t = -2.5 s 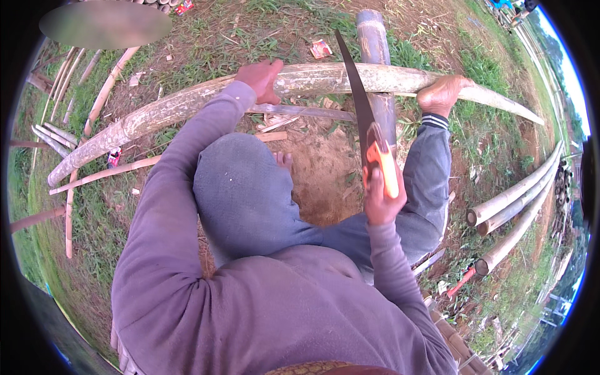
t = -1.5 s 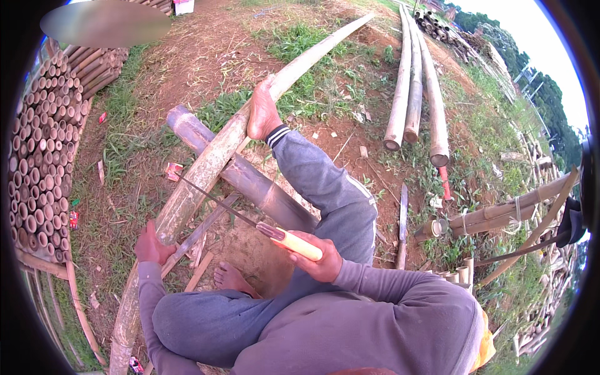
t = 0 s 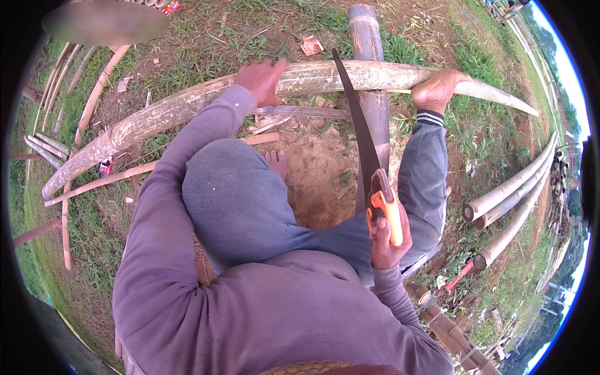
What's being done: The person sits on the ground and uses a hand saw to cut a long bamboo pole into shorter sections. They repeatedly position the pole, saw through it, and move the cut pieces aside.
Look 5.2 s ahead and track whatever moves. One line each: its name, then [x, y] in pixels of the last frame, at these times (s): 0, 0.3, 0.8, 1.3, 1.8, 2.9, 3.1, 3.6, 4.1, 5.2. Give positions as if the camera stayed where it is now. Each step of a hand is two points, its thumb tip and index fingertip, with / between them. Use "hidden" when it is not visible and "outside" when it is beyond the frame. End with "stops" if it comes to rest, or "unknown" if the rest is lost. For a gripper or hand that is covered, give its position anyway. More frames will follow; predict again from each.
hand saw with orange handle: [371, 164] [357, 77] [357, 85] [362, 124] [370, 163] [371, 174] [356, 88] [356, 111] [364, 152] [367, 166]
right hand: [380, 213]/[391, 193] [366, 103]/[371, 94] [372, 120]/[376, 111] [376, 170]/[381, 155] [380, 206]/[388, 187] [379, 220]/[391, 201] [362, 121]/[374, 108] [365, 154]/[376, 139] [374, 204]/[382, 184] [374, 214]/[383, 196]

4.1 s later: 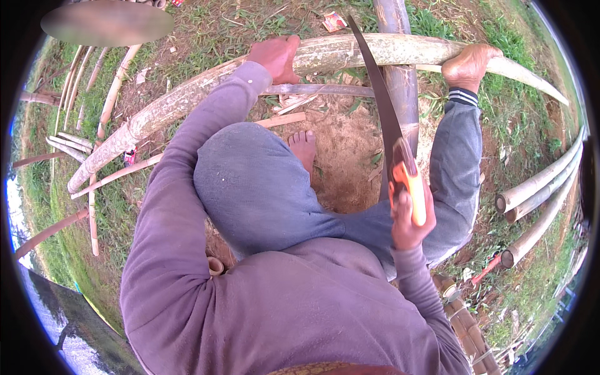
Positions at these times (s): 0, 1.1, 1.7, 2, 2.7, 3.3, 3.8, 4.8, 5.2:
hand saw with orange handle: [393, 133] [396, 148] [392, 143] [372, 56] [391, 140] [394, 147] [389, 125] [367, 50] [367, 50]
right hand: [403, 191]/[413, 169] [403, 202]/[413, 182] [400, 204]/[412, 182] [384, 98]/[392, 86] [400, 190]/[409, 172] [403, 202]/[415, 182] [399, 182]/[410, 164] [366, 83]/[380, 69] [363, 87]/[380, 74]

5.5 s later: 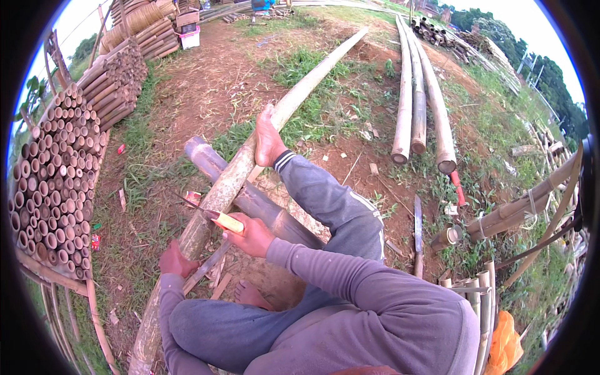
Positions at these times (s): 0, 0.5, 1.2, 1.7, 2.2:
right hand: [226, 235]/[229, 217] [226, 234]/[229, 216] [227, 235]/[230, 217] [228, 235]/[230, 217] [212, 214]/[217, 198]

